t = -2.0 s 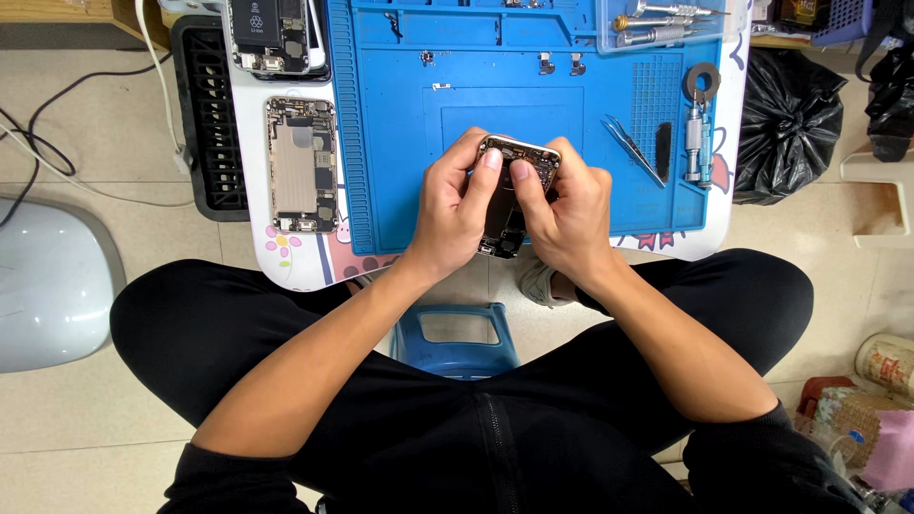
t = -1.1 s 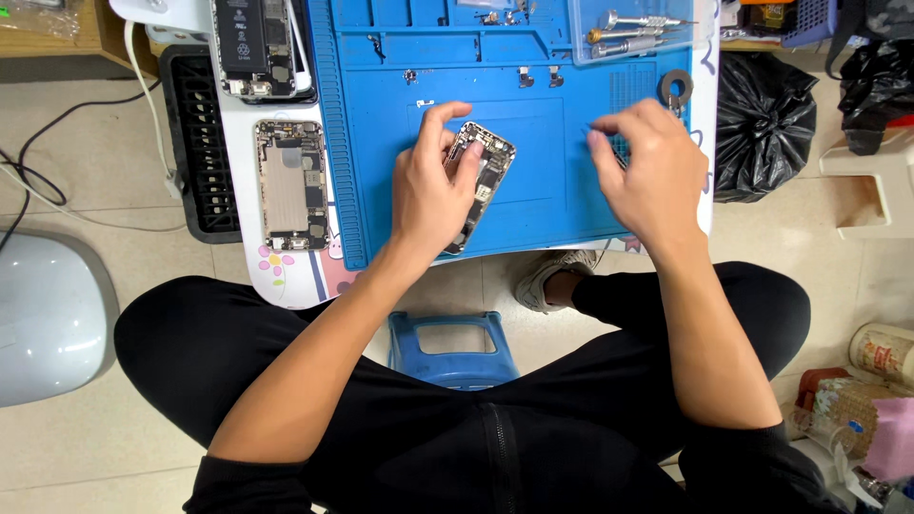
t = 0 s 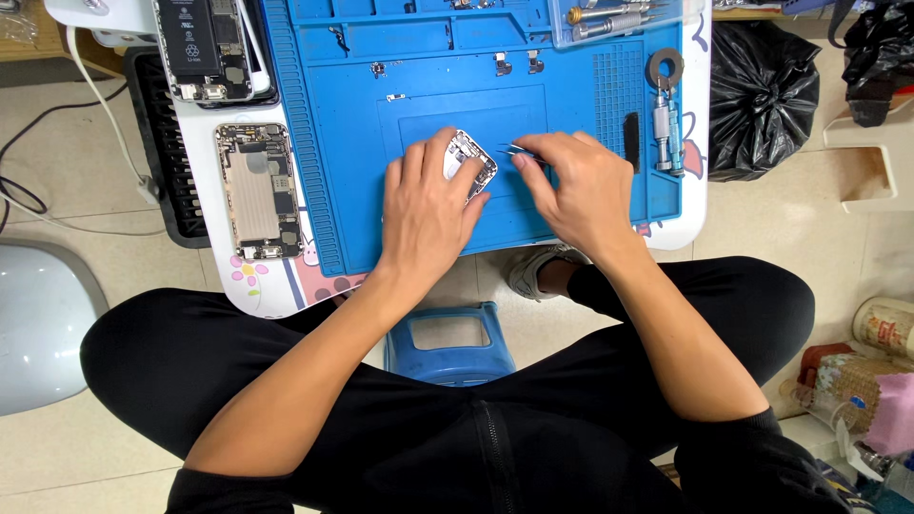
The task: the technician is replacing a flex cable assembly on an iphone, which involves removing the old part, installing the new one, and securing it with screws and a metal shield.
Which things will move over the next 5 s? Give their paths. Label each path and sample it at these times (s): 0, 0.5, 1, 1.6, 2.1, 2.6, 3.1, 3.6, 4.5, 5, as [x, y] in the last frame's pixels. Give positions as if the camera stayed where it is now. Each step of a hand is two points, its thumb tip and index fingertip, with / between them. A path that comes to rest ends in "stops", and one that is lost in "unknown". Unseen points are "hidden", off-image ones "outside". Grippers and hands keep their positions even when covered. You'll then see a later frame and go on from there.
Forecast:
curved metal tweezers: [537, 157] [525, 158] [521, 163] [513, 166] [520, 165] [525, 163] [522, 166] [527, 165] [535, 163] [527, 166]
right hand: [519, 154]/[518, 146] [501, 152]/[503, 146] [499, 153]/[501, 146] [497, 155]/[502, 149] [496, 152]/[499, 148] [498, 147]/[497, 147] [498, 152]/[495, 158] [503, 156]/[502, 159] stops

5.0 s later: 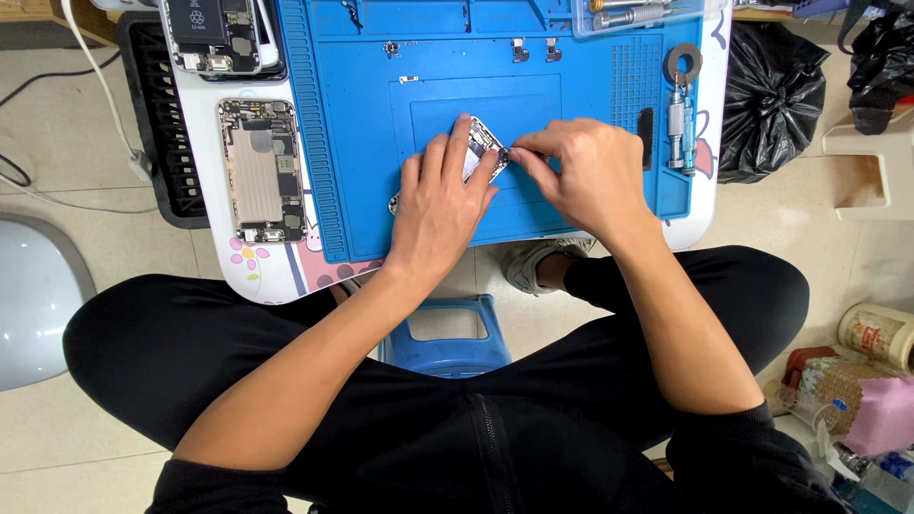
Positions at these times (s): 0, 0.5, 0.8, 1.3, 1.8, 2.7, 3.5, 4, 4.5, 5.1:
curved metal tweezers: [543, 157] [542, 158] [542, 160] [543, 160] [543, 160] [539, 158] [558, 131] [592, 121] [596, 125] [601, 129]
left hand: [494, 187]/[491, 156] [493, 187]/[490, 156] [495, 186]/[490, 156] [494, 186]/[489, 158] [494, 185]/[489, 156] [494, 185]/[491, 157] [494, 187]/[489, 160] [489, 192]/[488, 147] [490, 196]/[485, 151] [456, 209]/[461, 151]
right hand: [519, 148]/[516, 152] [518, 149]/[518, 153] [520, 148]/[517, 153] [519, 151]/[518, 156] [518, 152]/[515, 157] [517, 141]/[518, 145] [537, 127]/[537, 117] [581, 117]/[585, 111] [607, 107]/[605, 106] [673, 117]/[686, 123]

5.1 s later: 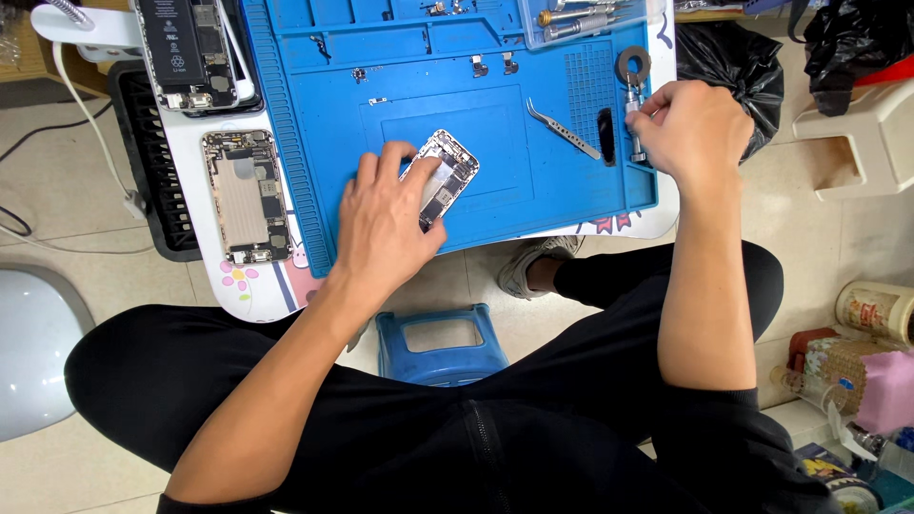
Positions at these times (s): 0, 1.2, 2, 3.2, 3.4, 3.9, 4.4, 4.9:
opened iPhone housing with exposed logic board: [428, 190] [434, 171] stops
blue precision screwdriver: [644, 120] [656, 116] [556, 129] [512, 165] [504, 167] [490, 181] [559, 150] [554, 141]
left hand: [434, 218]/[433, 163] [415, 178]/[411, 143] [441, 182]/[446, 194] [469, 176]/[479, 178] [467, 175]/[475, 176] [443, 151]/[452, 154] [452, 162]/[449, 165] [459, 157]/[465, 162]
right hand: [633, 116]/[645, 120] [659, 132]/[665, 135] [554, 134]/[540, 120] [489, 176]/[484, 181] [488, 179]/[482, 181] [474, 179]/[456, 156] [552, 120]/[508, 123] [582, 114]/[525, 134]

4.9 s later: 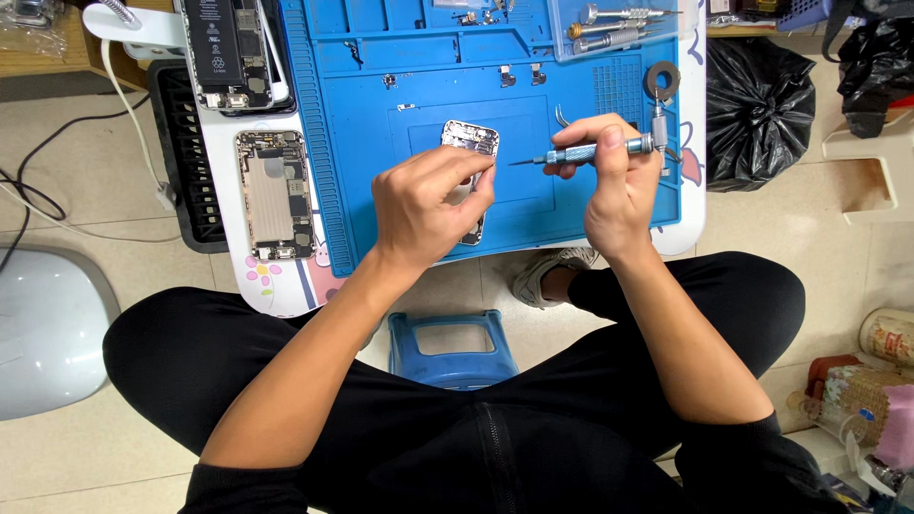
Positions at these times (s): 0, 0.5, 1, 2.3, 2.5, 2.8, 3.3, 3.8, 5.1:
blue precision screwdriver: [586, 153] [573, 162] [572, 160] [581, 157] [587, 153] [562, 164] [523, 167] [514, 169] [514, 167]
left hand: [487, 165]/[492, 169] [491, 169]/[494, 171] [491, 170]/[498, 172] [498, 175]/[504, 172] [497, 176]/[497, 152] [477, 196]/[481, 190] [474, 199]/[472, 195] stops
right hand: [614, 127]/[554, 144] [587, 139]/[545, 154] [583, 138]/[542, 154] [556, 149]/[552, 153] [569, 138]/[556, 149] [530, 153]/[534, 163] [498, 165]/[509, 174] [491, 168]/[504, 173] [488, 172]/[501, 143]

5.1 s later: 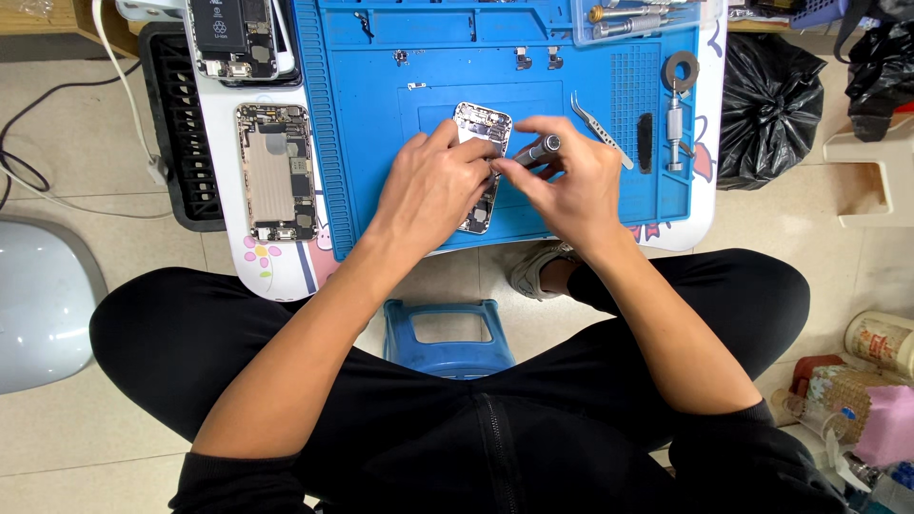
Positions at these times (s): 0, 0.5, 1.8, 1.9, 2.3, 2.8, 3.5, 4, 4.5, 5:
right hand: [502, 158]/[517, 128] [521, 152]/[524, 143] [518, 152]/[523, 153] [512, 156]/[516, 149] [511, 163]/[510, 153] [511, 157]/[518, 155] [519, 157]/[521, 159] [508, 161]/[519, 163] [519, 157]/[517, 154] [516, 168]/[519, 164]

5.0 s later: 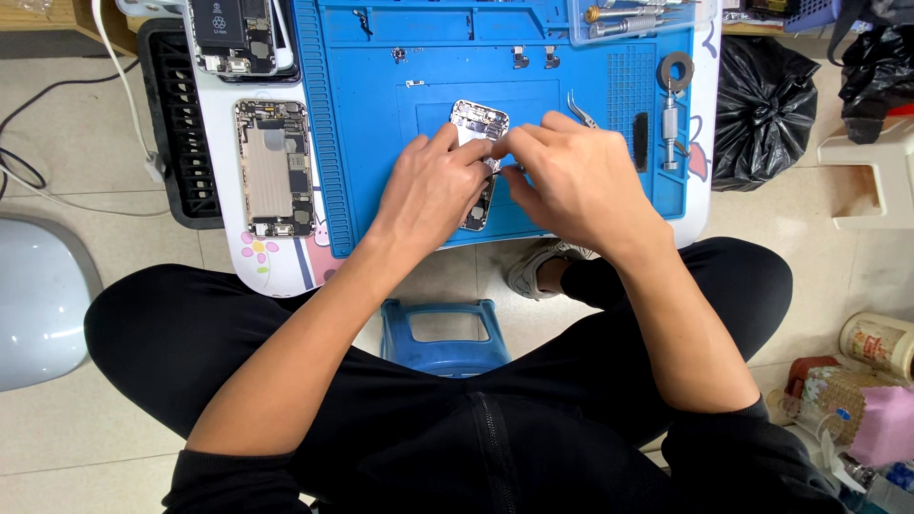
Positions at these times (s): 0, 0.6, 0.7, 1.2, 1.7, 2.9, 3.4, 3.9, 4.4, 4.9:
opened iPhone housing with exposed logic board: [471, 166] [471, 164] [471, 164] [469, 163] [470, 164] [468, 167] [477, 161] [493, 156] stops
blue precision screwdriver: [518, 168] [518, 165] [523, 159] [515, 161] [514, 168] [558, 170] [676, 162] [618, 148] [619, 147] [593, 169]
left hand: [484, 179]/[477, 182] [482, 180]/[479, 178] [484, 179]/[481, 179] [484, 180]/[480, 181] [487, 180]/[481, 180] [466, 227]/[477, 194] [469, 222]/[486, 195] [492, 219]/[501, 183] [506, 189]/[507, 170] [521, 177]/[524, 166]
right hand: [510, 166]/[513, 161] [510, 164]/[516, 160] [516, 159]/[521, 160] [520, 164]/[532, 162] [514, 170]/[523, 158] [536, 167]/[535, 155] [681, 144]/[666, 152] [620, 137]/[600, 138] [628, 136]/[600, 139] [580, 162]/[571, 159]

